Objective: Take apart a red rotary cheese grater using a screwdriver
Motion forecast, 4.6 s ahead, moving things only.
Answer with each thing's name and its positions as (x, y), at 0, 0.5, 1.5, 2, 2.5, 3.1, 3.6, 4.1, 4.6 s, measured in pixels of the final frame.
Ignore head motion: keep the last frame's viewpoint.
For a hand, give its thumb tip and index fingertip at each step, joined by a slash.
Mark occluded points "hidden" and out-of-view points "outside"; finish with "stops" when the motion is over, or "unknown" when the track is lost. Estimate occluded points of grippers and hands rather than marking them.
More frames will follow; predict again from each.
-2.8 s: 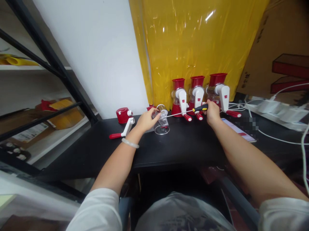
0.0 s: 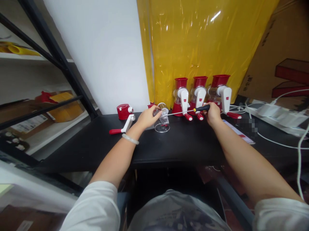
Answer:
right hand: (207, 100)/(206, 105) (208, 101)/(206, 105) (207, 100)/(206, 105) (207, 99)/(208, 105) (205, 98)/(207, 104) (213, 95)/(206, 103) (208, 99)/(209, 103) (207, 98)/(207, 103) (212, 95)/(208, 103)

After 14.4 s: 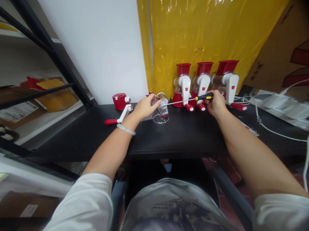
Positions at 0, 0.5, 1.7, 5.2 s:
left hand: (160, 101)/(159, 99) (160, 101)/(159, 101) (161, 101)/(159, 101) (181, 155)/(183, 128)

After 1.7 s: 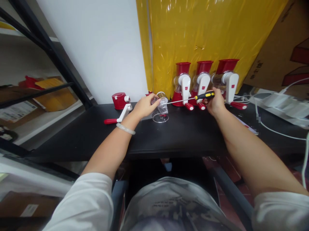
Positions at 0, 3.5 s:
left hand: (160, 100)/(159, 100) (181, 154)/(183, 127)

